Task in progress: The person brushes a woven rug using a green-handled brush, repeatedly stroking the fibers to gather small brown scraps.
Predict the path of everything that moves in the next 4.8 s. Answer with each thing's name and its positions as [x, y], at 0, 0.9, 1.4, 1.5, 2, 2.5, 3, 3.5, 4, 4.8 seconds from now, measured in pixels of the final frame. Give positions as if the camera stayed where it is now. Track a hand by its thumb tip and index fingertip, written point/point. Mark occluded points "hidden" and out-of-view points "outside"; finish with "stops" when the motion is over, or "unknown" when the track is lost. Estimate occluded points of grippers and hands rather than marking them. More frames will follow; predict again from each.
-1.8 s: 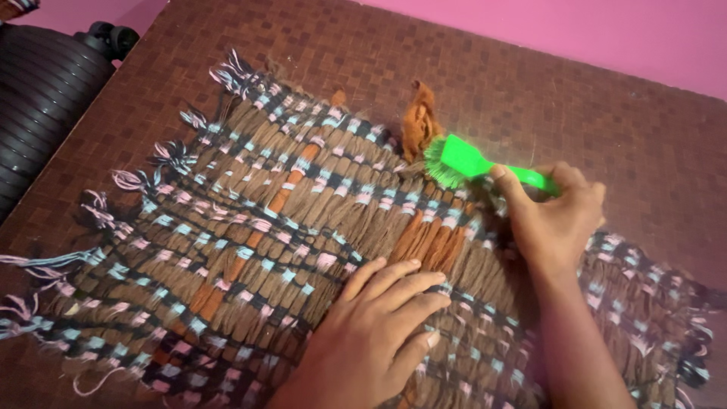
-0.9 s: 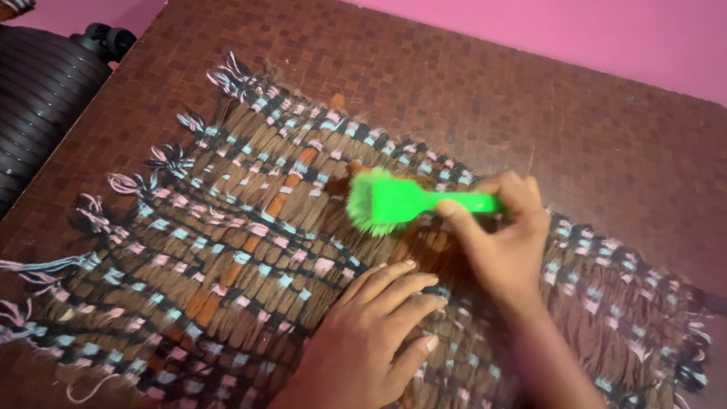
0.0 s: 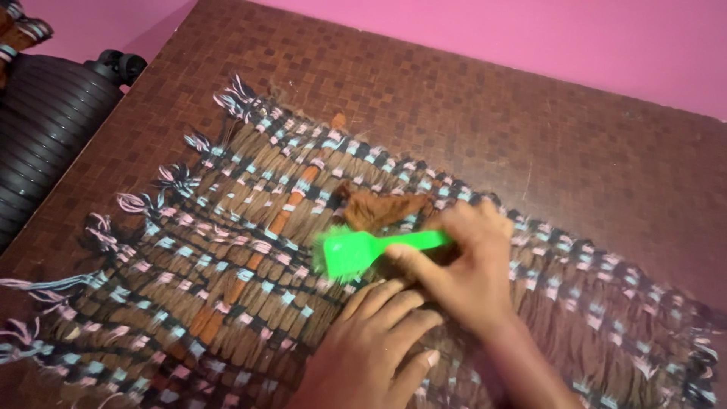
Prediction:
green scrub brush: [369, 247] [594, 149] [350, 255] [364, 249] [403, 219] [482, 175] [582, 145] [367, 239] [366, 240] [443, 175]
orange-brown fabric scrap: [382, 208] [382, 208] [382, 208] [382, 208] [382, 208] [451, 195] [458, 178] stops
left hand: [430, 361]/[434, 313] [426, 357]/[432, 317] [427, 361]/[428, 314] [428, 360]/[432, 315] [430, 361]/[434, 319] [428, 360]/[434, 319] [430, 358]/[434, 322] [423, 346]/[423, 306] [413, 332]/[416, 297] [413, 335]/[418, 300]
right hand: [395, 251]/[431, 249] [618, 174]/[615, 199] [389, 257]/[415, 248] [400, 252]/[429, 247] [432, 224]/[461, 222] [512, 187]/[526, 200] [606, 179]/[600, 202] [405, 241]/[433, 234] [407, 243]/[426, 226] [481, 196]/[502, 194]

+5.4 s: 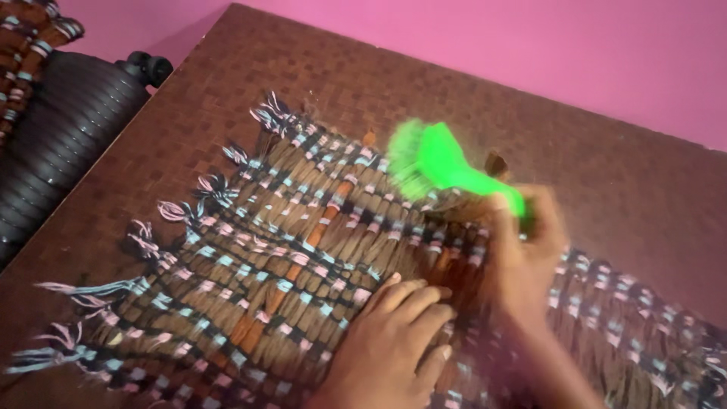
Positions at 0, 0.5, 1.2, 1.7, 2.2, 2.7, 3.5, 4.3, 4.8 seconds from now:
green scrub brush: [452, 168] [382, 241] [399, 225] [443, 191] [505, 163] [399, 197] [375, 235] [443, 179] [436, 178]
left hand: [445, 352]/[447, 311] [434, 346]/[440, 305] [433, 346]/[440, 307] [434, 344]/[441, 307] [432, 339]/[436, 305] [435, 338]/[438, 301] [432, 343]/[437, 307] [431, 342]/[437, 309] [426, 355]/[435, 315]
right hand: [495, 200]/[497, 208] [415, 238]/[444, 236] [424, 229]/[457, 228] [467, 201]/[499, 209] [528, 181]/[540, 201] [440, 201]/[460, 208] [401, 235]/[438, 233] [469, 187]/[497, 199] [476, 191]/[489, 195]

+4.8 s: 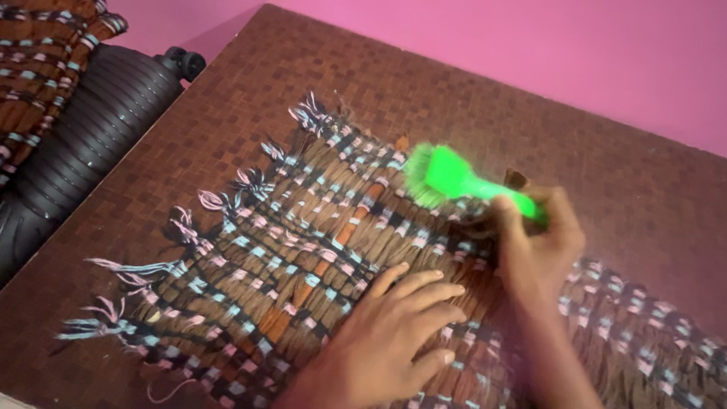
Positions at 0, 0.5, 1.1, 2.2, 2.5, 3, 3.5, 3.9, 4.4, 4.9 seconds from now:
green scrub brush: [461, 181] [371, 246] [440, 190] [362, 244] [373, 231] [384, 220] [434, 185] [480, 168] [358, 226] [379, 215]
left hand: [446, 357]/[455, 318] [437, 358]/[447, 322] [435, 354]/[449, 318] [442, 356]/[448, 315] [441, 354]/[444, 316] [440, 351]/[445, 315] [438, 352]/[444, 318] [436, 355]/[442, 316] [442, 352]/[443, 309] [441, 356]/[443, 306]
right hand: [502, 196]/[515, 201] [414, 249]/[430, 243] [472, 205]/[496, 204] [402, 249]/[417, 242] [409, 235]/[429, 226] [423, 223]/[443, 217] [469, 196]/[489, 193] [504, 189]/[528, 196] [407, 239]/[420, 229] [420, 226]/[435, 217]

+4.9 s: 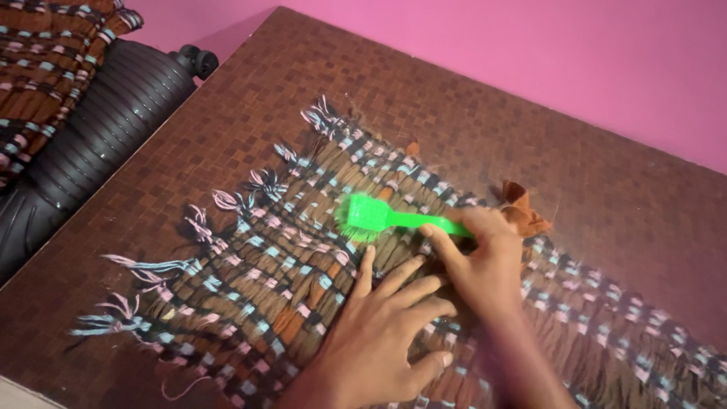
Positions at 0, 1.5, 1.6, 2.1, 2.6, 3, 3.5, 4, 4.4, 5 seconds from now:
green scrub brush: [386, 217] [364, 220] [367, 221] [366, 238] [398, 205] [436, 183] [473, 165] [354, 219] [369, 221] [417, 181]
left hand: [445, 362]/[448, 312] [452, 376]/[449, 322] [440, 369]/[452, 314] [410, 353]/[423, 312] [412, 351]/[424, 312] [412, 351]/[422, 313] [413, 348]/[423, 311] [412, 344]/[421, 311] stops
right hand: [427, 231]/[442, 222] [417, 224]/[420, 232] [419, 227]/[427, 235] [409, 244]/[432, 245] [439, 222]/[462, 224] [470, 205]/[494, 206] [507, 196]/[514, 208] [396, 217]/[423, 224] [397, 223]/[430, 228] [442, 189]/[473, 200]

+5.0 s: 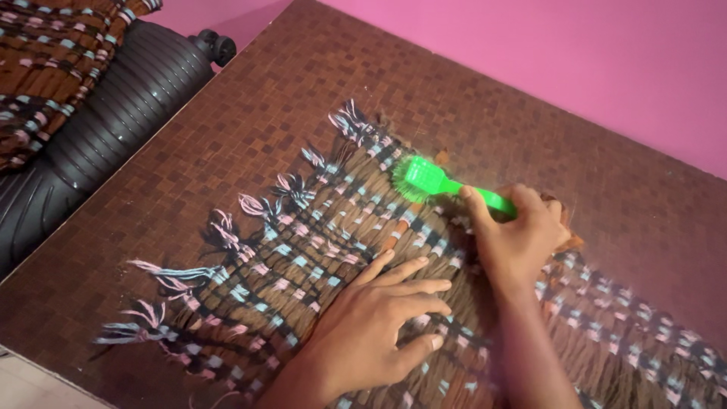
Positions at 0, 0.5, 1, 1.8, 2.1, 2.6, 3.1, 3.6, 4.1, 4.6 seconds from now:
green scrub brush: [440, 183] [466, 175] [507, 169] [374, 227] [377, 222] [374, 225] [415, 197] [444, 180] [464, 174] [461, 154]
left hand: [435, 343]/[443, 318] [435, 338]/[438, 312] [424, 319]/[428, 293] [411, 299]/[411, 268] [406, 308]/[412, 285] [418, 318]/[416, 290] [419, 320]/[415, 293] [420, 321]/[414, 293] [415, 321]/[413, 293] [413, 322]/[417, 282]
right hand: [465, 193]/[495, 206] [491, 191]/[516, 215] [528, 188]/[554, 207] [413, 234]/[424, 226] [418, 231]/[430, 220] [414, 232]/[431, 220] [447, 216]/[470, 217] [472, 201]/[497, 209] [484, 195]/[508, 205] [486, 181]/[508, 188]

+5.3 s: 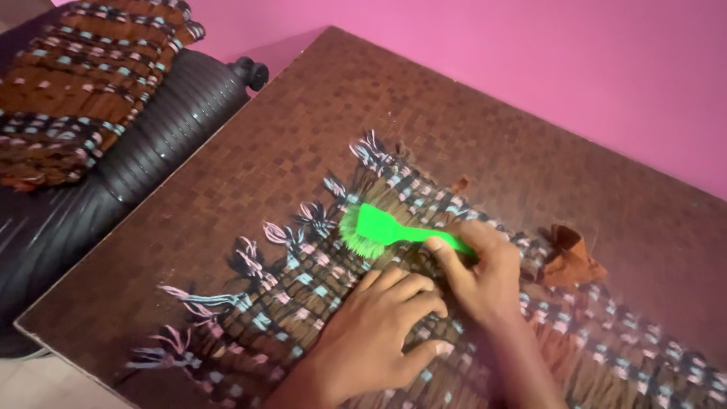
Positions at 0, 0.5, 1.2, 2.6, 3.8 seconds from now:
green scrub brush: [390, 231] [392, 245] [440, 206] [372, 242] [446, 198]
right hand: [435, 242]/[446, 238] [426, 251]/[436, 238] [471, 219]/[492, 211] [416, 247]/[422, 236] [472, 214]/[494, 212]

